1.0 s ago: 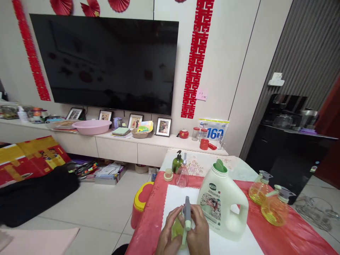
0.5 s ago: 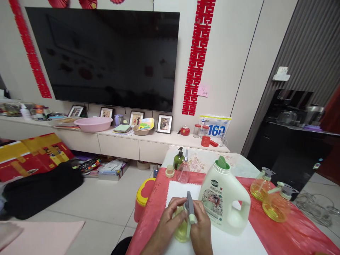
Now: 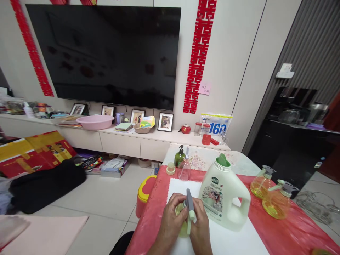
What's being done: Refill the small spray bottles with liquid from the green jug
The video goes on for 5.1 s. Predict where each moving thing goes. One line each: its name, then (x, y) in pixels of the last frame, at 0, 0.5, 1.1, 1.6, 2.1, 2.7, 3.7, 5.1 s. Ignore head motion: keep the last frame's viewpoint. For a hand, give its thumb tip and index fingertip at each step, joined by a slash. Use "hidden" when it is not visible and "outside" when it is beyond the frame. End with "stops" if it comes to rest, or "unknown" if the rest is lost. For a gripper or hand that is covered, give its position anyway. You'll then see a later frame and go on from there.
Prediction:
left hand: (188, 206)/(189, 200) (187, 204)/(188, 198) (186, 206)/(186, 201) (185, 211)/(186, 199) (186, 211)/(185, 202) (184, 206)/(183, 201) (183, 207)/(183, 200) (184, 206)/(183, 205)
right hand: (188, 211)/(186, 197) (190, 207)/(184, 195) (189, 206)/(185, 200) (190, 207)/(185, 200) (189, 207)/(186, 203) (186, 207)/(184, 204) stops

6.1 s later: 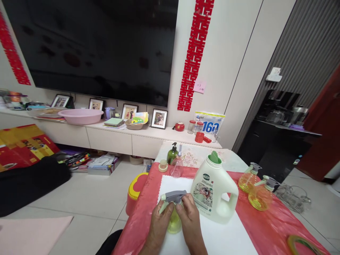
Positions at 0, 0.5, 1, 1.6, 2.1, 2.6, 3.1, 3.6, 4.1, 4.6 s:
yellow spray bottle with grey trigger head: (174, 219) (175, 217) (174, 216) (176, 210) (175, 212) (177, 212) (178, 213) (178, 213) (178, 213) (176, 210)
left hand: (174, 201)/(174, 200) (172, 215)/(171, 202) (172, 218)/(171, 200) (180, 202)/(177, 199) (178, 204)/(174, 198) (177, 206)/(175, 198) (175, 207)/(177, 198) (173, 209)/(178, 197) (171, 209)/(178, 196) (179, 207)/(177, 198)
right hand: (177, 202)/(174, 203) (177, 204)/(175, 201) (175, 203)/(177, 199) (175, 204)/(180, 199) (183, 205)/(178, 196) (184, 203)/(178, 195) (183, 203)/(177, 196) (181, 206)/(177, 198) (177, 206)/(176, 199) (176, 207)/(178, 202)

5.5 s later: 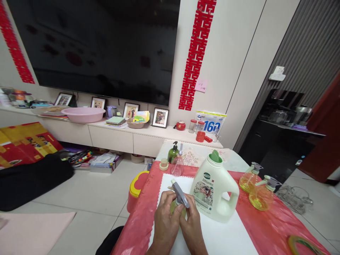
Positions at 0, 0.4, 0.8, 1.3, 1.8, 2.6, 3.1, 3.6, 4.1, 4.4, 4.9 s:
yellow spray bottle with grey trigger head: (177, 208) (177, 209) (179, 211) (178, 211) (177, 209) (178, 207) (178, 208) (179, 211) (181, 213) (187, 227) (200, 241)
left hand: (180, 203)/(180, 197) (179, 203)/(177, 197) (176, 203)/(177, 199) (174, 202)/(178, 198) (178, 206)/(177, 197) (180, 206)/(181, 201) (181, 207)/(181, 202) (181, 210)/(181, 198) (173, 218)/(174, 204) (175, 220)/(182, 212) (194, 246)/(190, 224)
right hand: (179, 207)/(178, 194) (183, 203)/(178, 190) (182, 203)/(177, 194) (180, 203)/(177, 196) (180, 206)/(177, 198) (173, 205)/(176, 188) (171, 210)/(170, 196) (172, 213)/(172, 194) (171, 219)/(175, 205) (178, 244)/(182, 212) (195, 253)/(204, 224)

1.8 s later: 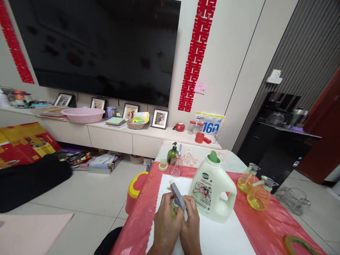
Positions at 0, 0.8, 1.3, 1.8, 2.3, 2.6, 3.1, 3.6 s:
yellow spray bottle with grey trigger head: (176, 208) (177, 206) (177, 207) (178, 210) (180, 213) (186, 226) (199, 240) (245, 242)
left hand: (177, 206)/(176, 197) (179, 206)/(179, 200) (179, 206)/(180, 202) (179, 210)/(180, 198) (172, 217)/(173, 203) (174, 219)/(180, 212) (192, 245)/(189, 224) outside/(199, 242)
right hand: (179, 206)/(176, 198) (172, 204)/(175, 188) (170, 210)/(169, 196) (171, 212)/(171, 194) (170, 219)/(174, 205) (176, 242)/(181, 212) (193, 251)/(202, 223) (238, 244)/(246, 231)

